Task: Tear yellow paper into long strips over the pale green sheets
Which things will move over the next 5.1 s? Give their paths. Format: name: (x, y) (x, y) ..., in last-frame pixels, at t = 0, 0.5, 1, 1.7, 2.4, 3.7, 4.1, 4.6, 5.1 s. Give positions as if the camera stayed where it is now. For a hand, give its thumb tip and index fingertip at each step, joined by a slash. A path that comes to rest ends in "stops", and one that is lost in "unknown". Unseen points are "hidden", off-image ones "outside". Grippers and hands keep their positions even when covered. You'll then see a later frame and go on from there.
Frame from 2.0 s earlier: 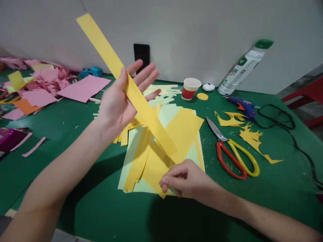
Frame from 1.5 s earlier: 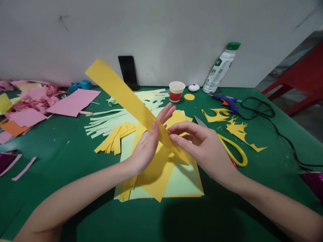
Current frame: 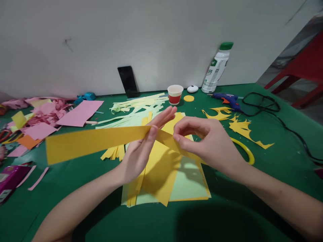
long folded yellow paper strip: (144, 133) (139, 119) (151, 133) (129, 116) (154, 132) (155, 120) (181, 134) (183, 145) (179, 143)
left hand: (156, 124)/(173, 107) (135, 104)/(153, 93) (173, 143)/(166, 166) (153, 119)/(150, 134) (180, 142)/(175, 155) (192, 173)/(192, 176) (197, 144)/(203, 132) (195, 145)/(211, 147) (195, 143)/(210, 147)
right hand: (175, 137)/(178, 143) (183, 140)/(185, 142) (176, 143)/(178, 147) (188, 145)/(191, 149) (174, 143)/(177, 147) (191, 128)/(196, 130) (203, 132)/(206, 135) (211, 143)/(214, 151) (214, 140)/(215, 152)

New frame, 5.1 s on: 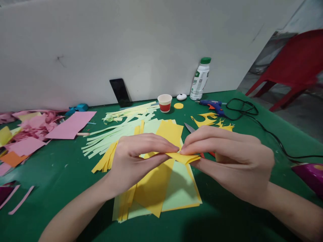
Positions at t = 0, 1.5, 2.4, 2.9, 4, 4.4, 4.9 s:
long folded yellow paper strip: (156, 155) (154, 164) (149, 152) (160, 140) (160, 162) (159, 159) (171, 154)
left hand: (172, 153)/(183, 156) (167, 154)/(170, 157) (162, 147)/(167, 150) (156, 138)/(159, 140) (177, 156)/(177, 167) (175, 149)/(174, 162) (174, 162)/(169, 174)
right hand: (186, 150)/(183, 162) (187, 146)/(185, 153) (182, 143)/(180, 150) (200, 132)/(199, 136) (182, 131)/(185, 137) (174, 145)/(171, 147) (196, 111)/(194, 117)

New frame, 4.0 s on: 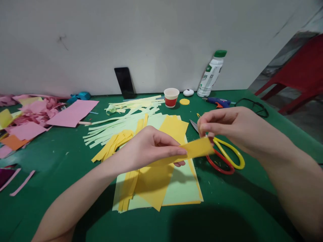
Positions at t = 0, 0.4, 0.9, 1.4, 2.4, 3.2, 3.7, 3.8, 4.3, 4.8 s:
long folded yellow paper strip: (169, 158) (169, 155) (181, 151) (173, 149) (174, 137) (171, 149) (159, 147) (157, 148) (154, 152) (157, 157)
left hand: (189, 153)/(188, 164) (188, 145)/(183, 159) (186, 159)/(177, 171) (157, 174)/(148, 186) (133, 147)/(135, 154) (129, 127)/(127, 139) (157, 152)/(157, 155) (158, 153)/(157, 155) (158, 155)/(157, 158) (158, 153)/(154, 159)
right hand: (196, 127)/(197, 133) (189, 140)/(183, 143) (212, 105)/(209, 113) (209, 106)/(208, 109) (215, 124)/(224, 128) (174, 146)/(178, 153) (165, 145)/(157, 141) (164, 147)/(155, 144) (162, 153)/(153, 149) (155, 166)/(151, 152)

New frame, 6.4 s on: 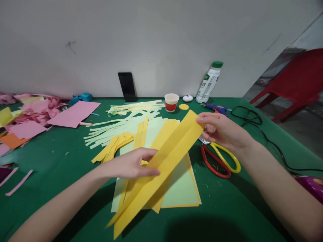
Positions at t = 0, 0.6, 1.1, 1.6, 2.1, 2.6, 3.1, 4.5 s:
long folded yellow paper strip: (163, 161) (178, 141) (169, 128) (170, 151) (168, 176) (167, 179) (166, 183) (186, 186)
left hand: (164, 171)/(154, 172) (142, 180)/(137, 180) (197, 140)/(199, 127) (195, 144)/(213, 145) (203, 147)/(208, 149) (198, 141)/(201, 143) (192, 138)/(190, 148) (190, 145)/(181, 155)

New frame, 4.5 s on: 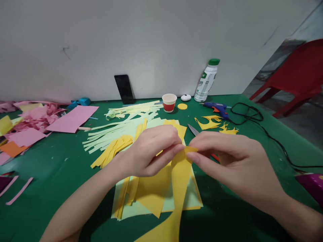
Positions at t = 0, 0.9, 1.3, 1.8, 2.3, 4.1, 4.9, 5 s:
long folded yellow paper strip: (179, 195) (182, 199) (183, 199) (169, 188) (160, 190) (161, 182) (165, 171) (161, 173)
left hand: (183, 150)/(175, 160) (189, 151)/(174, 163) (191, 154)/(176, 164) (192, 141)/(196, 146) (188, 143)/(189, 150) (196, 155)/(187, 168) (193, 153)/(186, 169) (190, 153)/(183, 169)
right hand: (184, 155)/(191, 165) (192, 154)/(216, 171) (194, 151)/(215, 168) (195, 147)/(204, 165) (194, 145)/(203, 162) unknown

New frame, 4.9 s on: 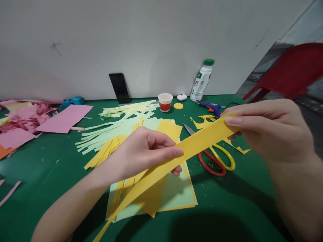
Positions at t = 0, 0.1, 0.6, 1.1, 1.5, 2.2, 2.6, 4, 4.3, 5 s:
long folded yellow paper strip: (159, 171) (155, 173) (145, 191) (143, 196) (142, 194) (134, 190) (133, 188) (124, 199) (127, 187) (127, 190)
left hand: (186, 153)/(179, 169) (184, 153)/(177, 169) (180, 160)/(166, 178) (178, 168)/(167, 188) (174, 174)/(159, 192) (160, 182)/(153, 199) (159, 181)/(153, 197) (165, 181)/(152, 198) (156, 180)/(150, 194) (158, 183)/(151, 199)
right hand: (220, 118)/(222, 129) (214, 122)/(214, 131) (182, 155)/(180, 163) (193, 164)/(196, 168) (194, 164)/(200, 169) (190, 165)/(190, 175) (199, 165)/(198, 172) (179, 175)/(182, 180) (180, 159)/(183, 163) (183, 173)/(186, 179)

